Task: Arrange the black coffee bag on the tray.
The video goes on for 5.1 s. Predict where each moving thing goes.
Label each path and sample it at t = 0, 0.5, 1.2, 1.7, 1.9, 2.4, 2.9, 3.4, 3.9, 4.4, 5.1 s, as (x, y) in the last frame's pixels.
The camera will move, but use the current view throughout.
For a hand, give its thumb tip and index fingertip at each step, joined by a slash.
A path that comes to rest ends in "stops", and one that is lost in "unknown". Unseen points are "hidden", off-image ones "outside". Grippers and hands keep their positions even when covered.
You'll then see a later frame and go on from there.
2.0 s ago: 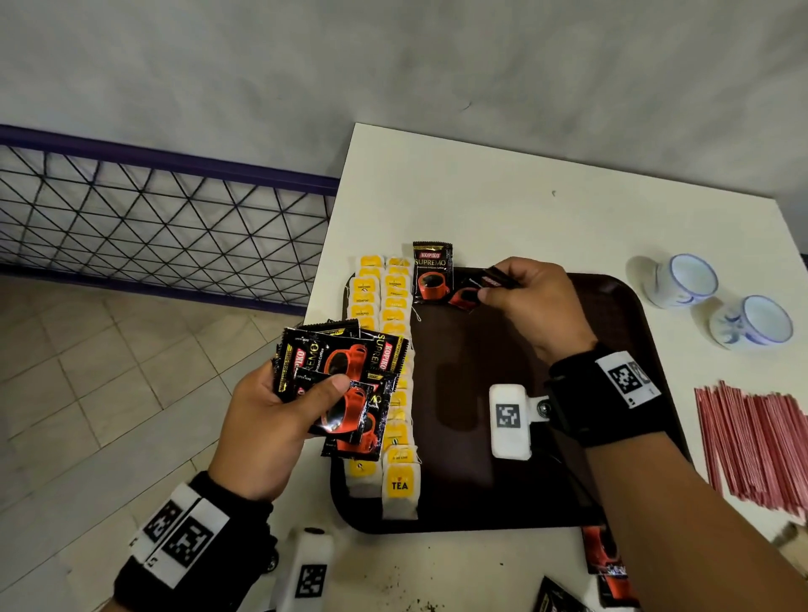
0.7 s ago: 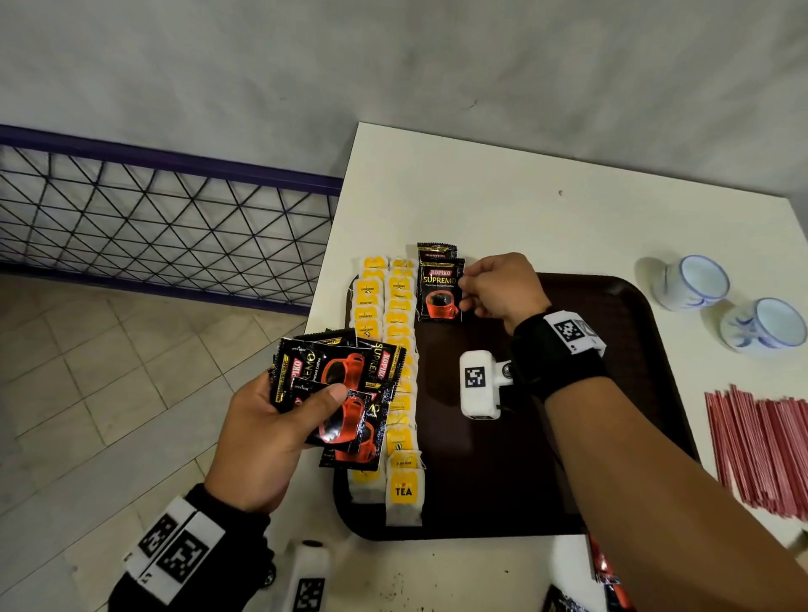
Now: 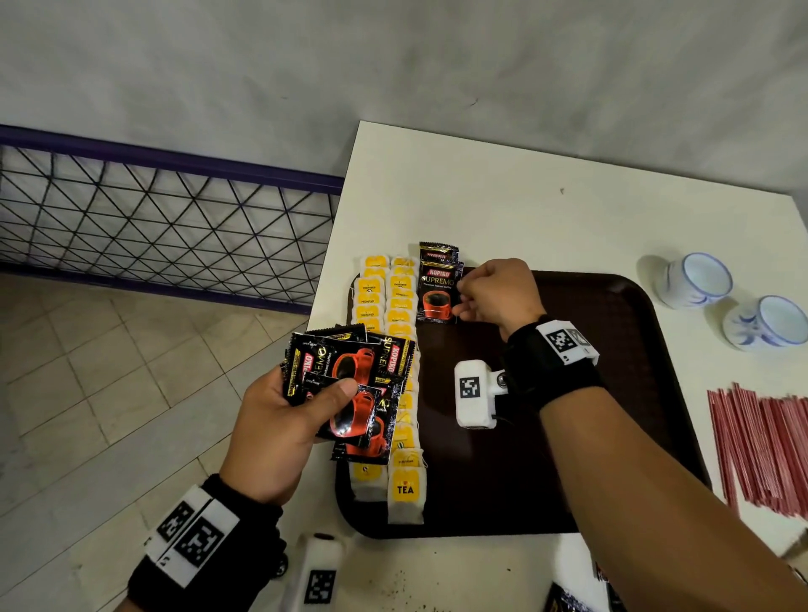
stack of black coffee sachets: (350, 386) (380, 375) (384, 387) (376, 391) (376, 391) (376, 390) (378, 389) (367, 365) (336, 352) (345, 366) (353, 368)
black coffee sachet: (439, 291) (444, 274) stops
black coffee sachet: hidden (405, 310) (465, 295) (441, 310) (440, 310) (440, 308) (439, 306) (444, 293) stops
black coffee sachet: hidden hidden hidden hidden hidden hidden hidden (422, 388) (451, 351) (445, 329) (441, 326)
left hand: (345, 387)/(342, 367) (385, 370)/(381, 346) (390, 385)/(385, 354) (380, 388)/(377, 361) (381, 390)/(376, 360) (382, 388)/(375, 359) (384, 390)/(379, 358) (380, 367)/(372, 338) (348, 348)/(341, 326) (355, 365)/(346, 341) (369, 372)/(359, 339)
right hand: (467, 288)/(462, 291) (428, 329)/(434, 325) (482, 290)/(483, 275) (458, 301)/(466, 297) (458, 298)/(465, 291) (457, 290)/(459, 282) (466, 291)/(462, 278) (424, 369)/(427, 358) (464, 352)/(474, 344) (462, 328)/(466, 324) (455, 320)/(463, 322)

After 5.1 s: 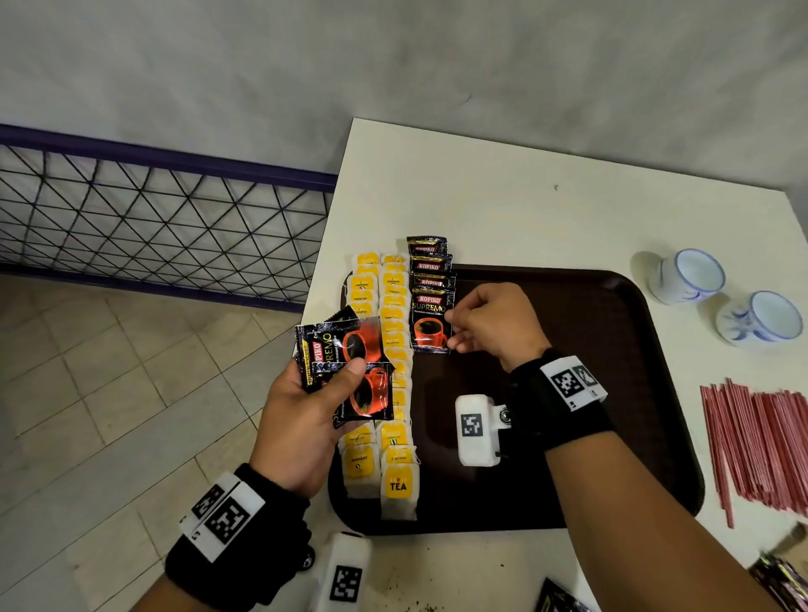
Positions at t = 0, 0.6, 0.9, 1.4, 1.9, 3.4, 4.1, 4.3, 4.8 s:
stack of black coffee sachets: (345, 365) (380, 383) (384, 392) (351, 385) (357, 390) (334, 392) (345, 402) (349, 403) (356, 402)
black coffee sachet: hidden (380, 358) (388, 366) (443, 342) (430, 343) (429, 325) stops
black coffee sachet: hidden hidden hidden hidden hidden (453, 361) (430, 366) stops
left hand: (360, 369)/(351, 335) (399, 383)/(395, 349) (402, 392)/(395, 358) (364, 387)/(363, 355) (372, 395)/(366, 360) (343, 378)/(349, 356) (355, 389)/(358, 362) (359, 390)/(361, 362) (368, 389)/(370, 361)
right hand: (449, 317)/(457, 319) (392, 362)/(378, 328) (406, 353)/(402, 338) (466, 354)/(470, 349) (453, 355)/(456, 352) (473, 357)/(480, 350) (450, 357)/(454, 354) (447, 356)/(455, 353) (451, 348)/(463, 349)

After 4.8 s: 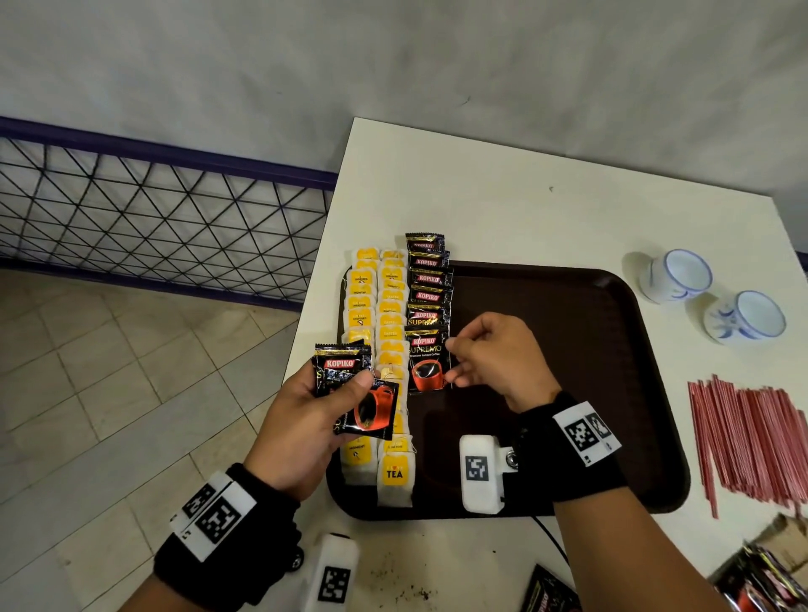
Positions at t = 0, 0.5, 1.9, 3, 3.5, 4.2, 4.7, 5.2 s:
stack of black coffee sachets: (355, 390) (380, 406) (357, 397) (365, 395) hidden hidden hidden hidden
black coffee sachet: (428, 360) hidden (426, 340) stops
black coffee sachet: hidden (373, 370) (430, 384) (431, 363) stops
black coffee sachet: hidden hidden (349, 373) (357, 367) (425, 356) (432, 418) (431, 410) (430, 412)
black coffee sachet: hidden hidden (363, 417) (372, 413) (380, 414) (355, 430) (360, 429) (367, 422)
left hand: (366, 378)/(368, 351) (381, 420)/(398, 353) (357, 417)/(373, 364) (375, 418)/(383, 360) (381, 420)/(392, 379) (353, 433)/(369, 395) (357, 432)/(373, 395) (352, 420)/(378, 390)
right hand: (447, 341)/(459, 343) (386, 374)/(395, 354) (445, 363)/(446, 352) (432, 348)/(434, 343) (448, 355)/(455, 362) (453, 408)/(461, 409) (447, 397)/(456, 401) (449, 390)/(459, 396)

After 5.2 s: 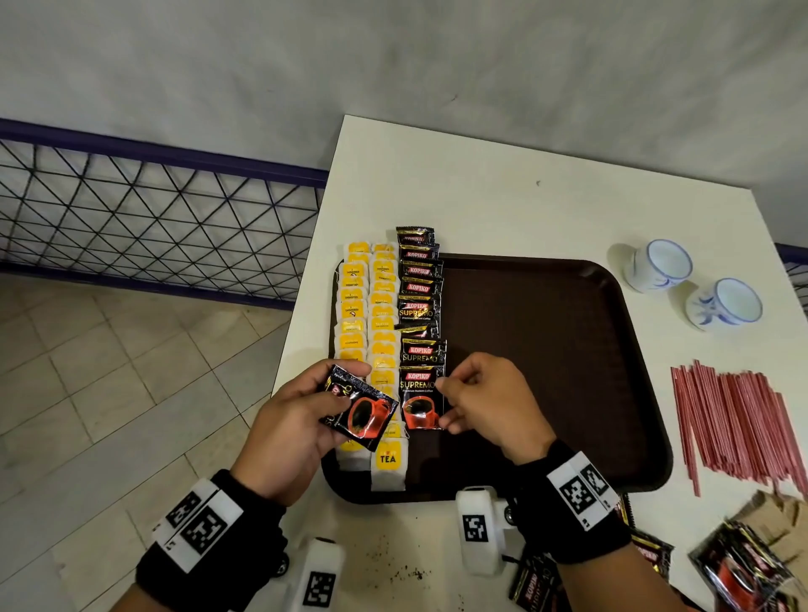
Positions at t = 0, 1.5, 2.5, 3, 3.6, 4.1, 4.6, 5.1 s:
black coffee sachet: (422, 399) (426, 379) stops
black coffee sachet: (360, 408) (422, 425) stops
black coffee sachet: hidden hidden hidden (791, 605) (693, 532) (693, 532) (693, 532) (687, 523)
black coffee sachet: (538, 582) (538, 582) (560, 602) (468, 583) stops
pile of black coffee sachets: hidden (629, 575) (629, 575) outside (581, 571) (531, 556) (521, 540) (545, 576)
left hand: (345, 407)/(370, 377) (321, 432)/(325, 413) outside/(583, 559) outside outside outside outside outside/(640, 575)
right hand: (440, 378)/(450, 384) (443, 415)/(451, 412) (660, 551)/(669, 550) outside/(774, 604) outside/(719, 586) (736, 611)/(745, 573) outside/(708, 569) (719, 550)/(732, 524)

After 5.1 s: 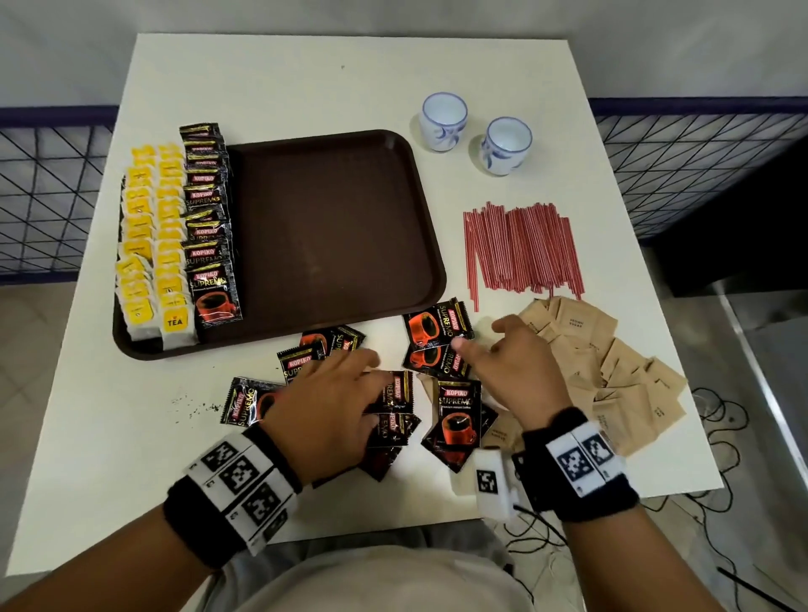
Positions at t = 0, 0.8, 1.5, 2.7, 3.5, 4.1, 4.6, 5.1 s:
black coffee sachet: hidden hidden (388, 319) (224, 299) (221, 308) stops
black coffee sachet: (438, 323) (426, 327) (387, 315) (307, 272) (277, 284) (218, 152) (242, 128) (241, 136)
left hand: (383, 413)/(396, 370) (354, 417)/(365, 372) (374, 296)/(380, 272) (193, 267)/(202, 263) (191, 258)/(202, 244) (209, 132)/(215, 133) (228, 106)/(238, 105) (226, 116)/(237, 111)
right hand: (459, 336)/(492, 322) (456, 340)/(465, 342) (416, 292)/(414, 284) (323, 270)/(330, 269) (295, 274)/(292, 274) (301, 250)/(299, 243) (349, 304)/(346, 298) (344, 305)/(340, 296)

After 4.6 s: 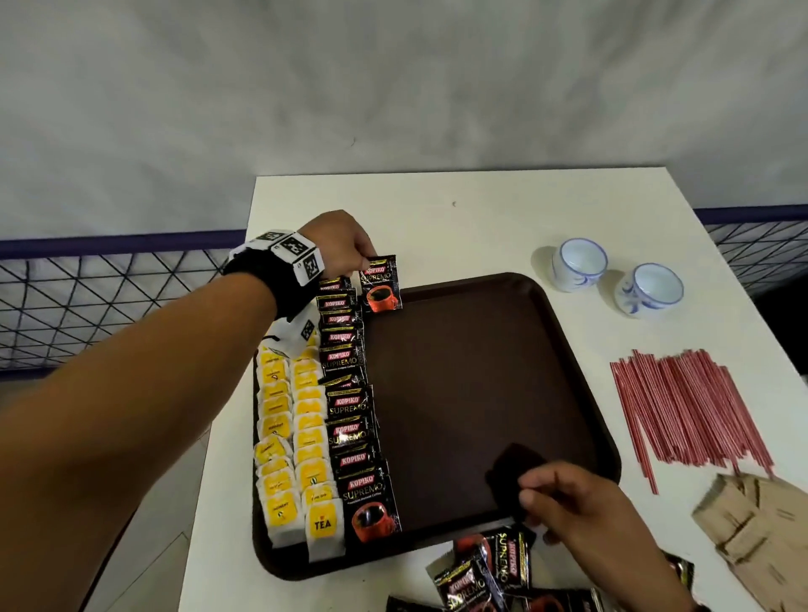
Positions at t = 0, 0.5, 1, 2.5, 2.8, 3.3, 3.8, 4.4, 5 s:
pile of black coffee sachets: (492, 578) (492, 578) (492, 578) (495, 577) (504, 573) (490, 569) (473, 561) (465, 552) (458, 512)
left hand: (366, 262)/(372, 258) (360, 269)/(367, 261) (365, 293)/(371, 266) outside/(497, 593) outside/(492, 562) outside/(451, 551) outside/(449, 537) outside/(469, 570) (462, 596)/(471, 530)
right hand: (524, 501)/(524, 496) (520, 504)/(519, 496) (554, 533)/(556, 518) outside/(539, 579) (572, 589)/(570, 577) outside/(531, 526) outside/(516, 544) outside/(496, 562) (490, 585)/(483, 514)

